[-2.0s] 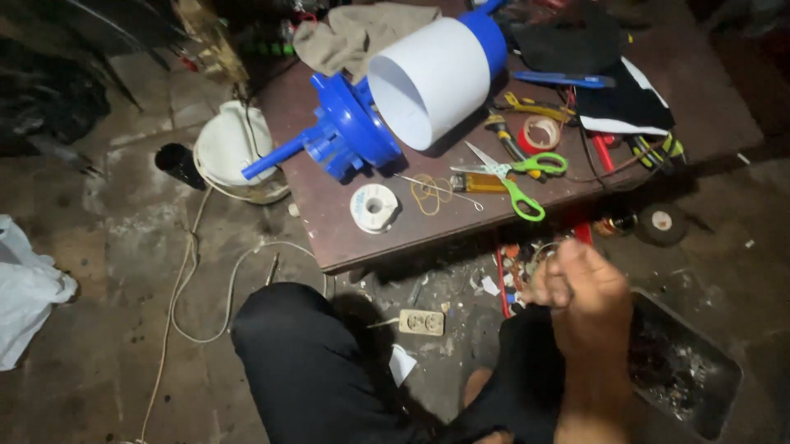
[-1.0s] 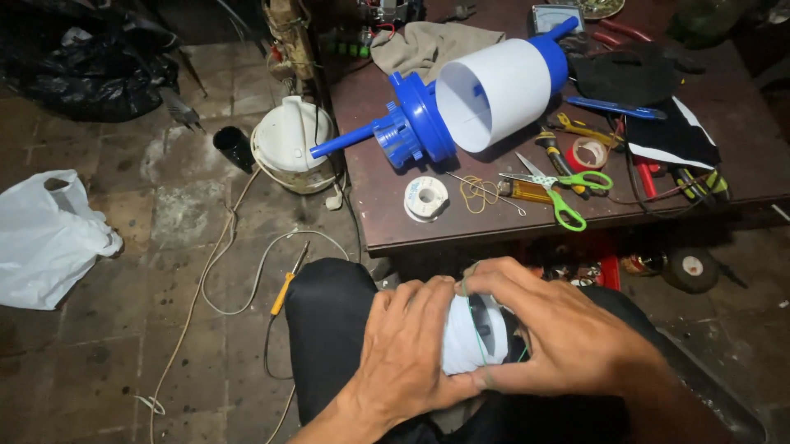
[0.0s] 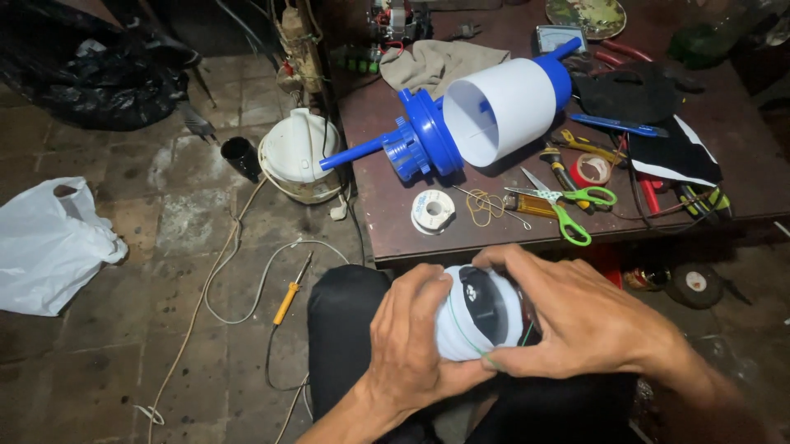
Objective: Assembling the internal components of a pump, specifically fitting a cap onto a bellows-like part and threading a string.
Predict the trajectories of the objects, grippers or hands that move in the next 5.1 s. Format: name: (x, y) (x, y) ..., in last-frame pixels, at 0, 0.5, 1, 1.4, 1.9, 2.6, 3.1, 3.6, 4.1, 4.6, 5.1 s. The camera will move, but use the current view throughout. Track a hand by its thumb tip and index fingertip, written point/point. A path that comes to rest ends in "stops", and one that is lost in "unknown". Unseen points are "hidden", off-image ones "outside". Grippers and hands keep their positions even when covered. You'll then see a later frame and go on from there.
white ribbed bellows with black cap: (476, 313) (481, 311) (496, 318) (508, 327) (509, 331) (502, 343) (498, 350) (503, 366) (531, 378) (516, 347) (511, 342)
green rubber band: (467, 335) (538, 311) (563, 388) (566, 396) (565, 391) (574, 416) (589, 378) (545, 352) (539, 389) (568, 375) (572, 330)
left hand: (503, 358)/(449, 283) (515, 347)/(447, 269) (526, 353)/(465, 265) (537, 377)/(492, 272) (536, 381)/(492, 273) (515, 384)/(474, 276) (488, 385)/(466, 276) (499, 436)/(469, 296) outside/(528, 391) (570, 391)/(566, 355) (562, 377)/(557, 370)
right hand: (495, 365)/(486, 270) (514, 354)/(524, 263) (612, 435)/(647, 443) (610, 424)/(624, 431) (632, 420)/(658, 435) outside (688, 399)/(676, 406) (615, 340)/(550, 312) (590, 376)/(556, 371) (582, 357)/(587, 369) (603, 382)/(564, 348)

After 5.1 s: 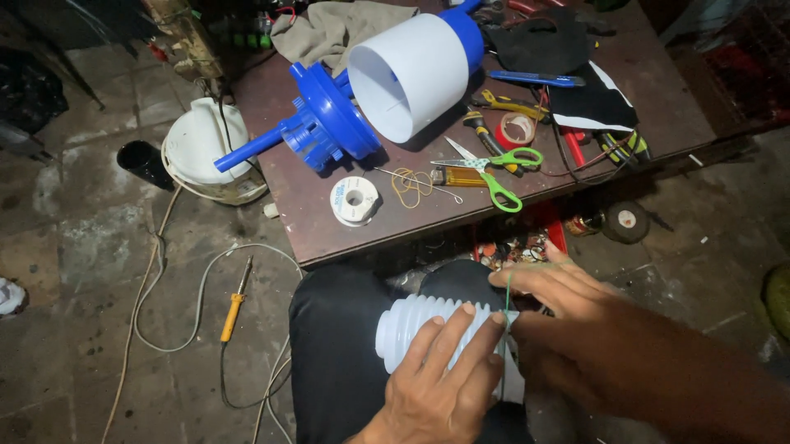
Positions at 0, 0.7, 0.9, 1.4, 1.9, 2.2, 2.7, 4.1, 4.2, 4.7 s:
white ribbed bellows with black cap: (442, 340) (453, 345) (455, 341) (455, 344) (442, 340) (439, 339) (433, 335) (444, 340) (448, 337) (455, 329)
green rubber band: (507, 308) (501, 312) (501, 316) (497, 355) (505, 368) (499, 369) hidden (470, 318) (469, 317) (470, 346)
left hand: (496, 370)/(491, 362) (504, 385)/(492, 376) (508, 389)/(494, 375) (509, 394)/(487, 365) (506, 357)/(495, 353) (511, 363)/(494, 327) (483, 342)/(484, 321) (511, 380)/(461, 336) (507, 381)/(461, 333) (504, 369)/(458, 323)
right hand: (544, 357)/(501, 329) (533, 327)/(547, 331) (545, 316)/(532, 325) (508, 321)/(527, 328) (518, 349)/(532, 349) (516, 362)/(523, 359) (503, 359)/(513, 379) (507, 323)/(496, 296) (500, 316)/(489, 305) (498, 301)/(502, 314)

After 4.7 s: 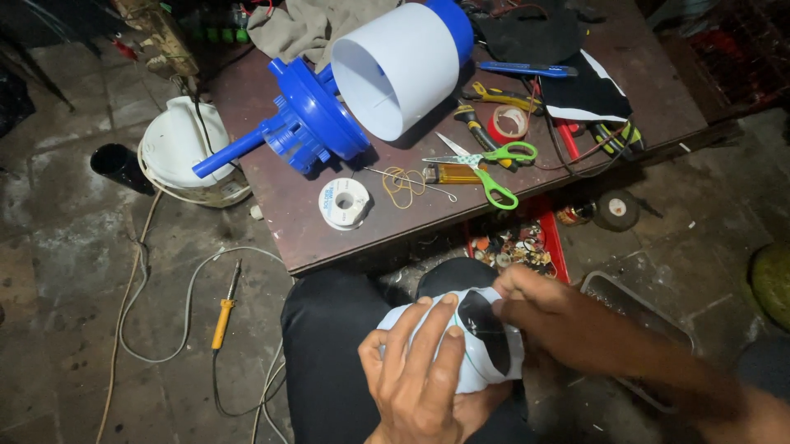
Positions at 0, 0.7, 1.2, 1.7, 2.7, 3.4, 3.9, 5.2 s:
white ribbed bellows with black cap: (454, 340) (473, 334) (468, 339) (467, 331) (460, 320) (478, 350) (455, 371) (480, 396)
green rubber band: (469, 352) (481, 352) (474, 354) (459, 343) (451, 325) (474, 363) (504, 372) hidden
left hand: (508, 380)/(458, 333) (517, 358)/(465, 322) (508, 364)/(455, 325) (501, 349)/(443, 308) (499, 354)/(441, 279) (525, 389)/(465, 320) (505, 405)/(504, 396) outside/(440, 367)
right hand: (496, 304)/(501, 317) (531, 382)/(532, 373) (509, 401)/(507, 402) (534, 390)/(515, 371) (534, 366)/(518, 342) (545, 329)/(517, 272) (552, 371)/(515, 332) (552, 397)/(511, 326)

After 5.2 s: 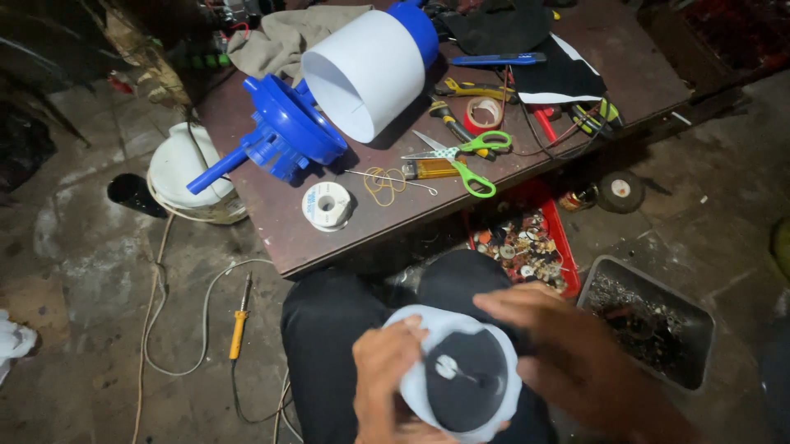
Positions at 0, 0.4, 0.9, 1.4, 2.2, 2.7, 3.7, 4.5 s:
white ribbed bellows with black cap: (457, 375) (421, 335) (405, 337) (271, 318) (259, 314) (275, 333) (264, 338) (328, 359)
green rubber band: hidden (423, 328) (395, 316) (243, 273) (234, 277) (259, 304) (242, 303) hidden
yellow rubber band: (379, 189) (379, 189) (379, 189) (379, 189) (361, 192) (363, 190) hidden (412, 257)
yellow rubber band: (394, 180) (394, 180) (394, 180) (394, 180) (367, 164) (372, 164) hidden (388, 162)
left hand: (494, 424)/(419, 350) (394, 345)/(397, 274) (389, 352)/(390, 266) (213, 319)/(267, 269) (206, 325)/(257, 258) (212, 339)/(265, 255) (206, 356)/(256, 268) (263, 435)/(356, 302)
right hand: (522, 371)/(486, 308) (447, 380)/(443, 255) (409, 387)/(436, 245) (400, 185)/(395, 171) (372, 131)/(372, 121) (384, 147)/(377, 137) (364, 164)/(373, 165) (426, 226)/(426, 208)

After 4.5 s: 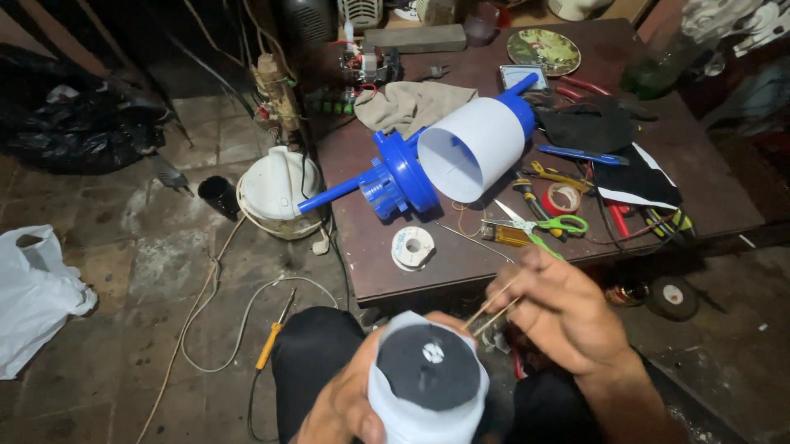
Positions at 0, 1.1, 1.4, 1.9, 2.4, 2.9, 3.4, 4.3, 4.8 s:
white ribbed bellows with black cap: (427, 380) (489, 360) (527, 367) (513, 352) (496, 353) (497, 375) (469, 375) (487, 362) (488, 372)
green rubber band: hidden (487, 357) (525, 369) (514, 354) (497, 342) (502, 341) (472, 326) (485, 343) (492, 357)
yellow rubber band: (494, 308) (482, 334) (530, 384) (522, 364) (546, 361) (557, 344) (539, 327) (530, 324) (544, 358)
left hand: (376, 431)/(448, 336) (499, 401)/(475, 314) (531, 407)/(516, 321) (537, 392)/(498, 314) (517, 377)/(476, 299) (485, 359)/(497, 307) (429, 332)/(493, 329) (471, 355)/(502, 308) (464, 358)/(504, 313)
right hand: (518, 283)/(520, 269) (503, 398)/(481, 323) (544, 422)/(521, 326) (538, 386)/(546, 309) (554, 368)/(557, 371) (565, 344)/(562, 343) (544, 327)/(548, 323) (538, 341)/(539, 339) (560, 361)/(568, 358)

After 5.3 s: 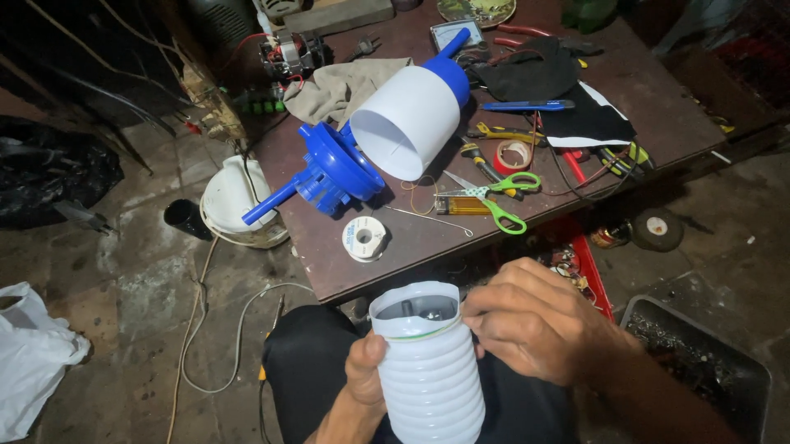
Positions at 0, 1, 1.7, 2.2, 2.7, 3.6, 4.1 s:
white ribbed bellows with black cap: (427, 361) (328, 339) (383, 379) (387, 394) (479, 351) (436, 325) (441, 341)
green rubber band: (421, 334) (304, 306) hidden hidden hidden hidden hidden
yellow rubber band: (454, 322) (310, 309) hidden hidden hidden hidden hidden
yellow rubber band: (420, 196) (416, 200) (426, 285) (468, 327) (460, 336) (477, 303) (497, 330)
left hand: (382, 342)/(454, 300) (257, 336)/(338, 271) (337, 427)/(410, 303) (348, 438)/(421, 344) (491, 388)/(452, 302) (466, 350)/(420, 289) (468, 347)/(435, 291)
right hand: (464, 326)/(484, 324) (444, 209)/(421, 203) (428, 276)/(417, 271) (517, 317)/(503, 281) (474, 394)/(456, 313) (499, 341)/(510, 317) (518, 373)/(525, 376)

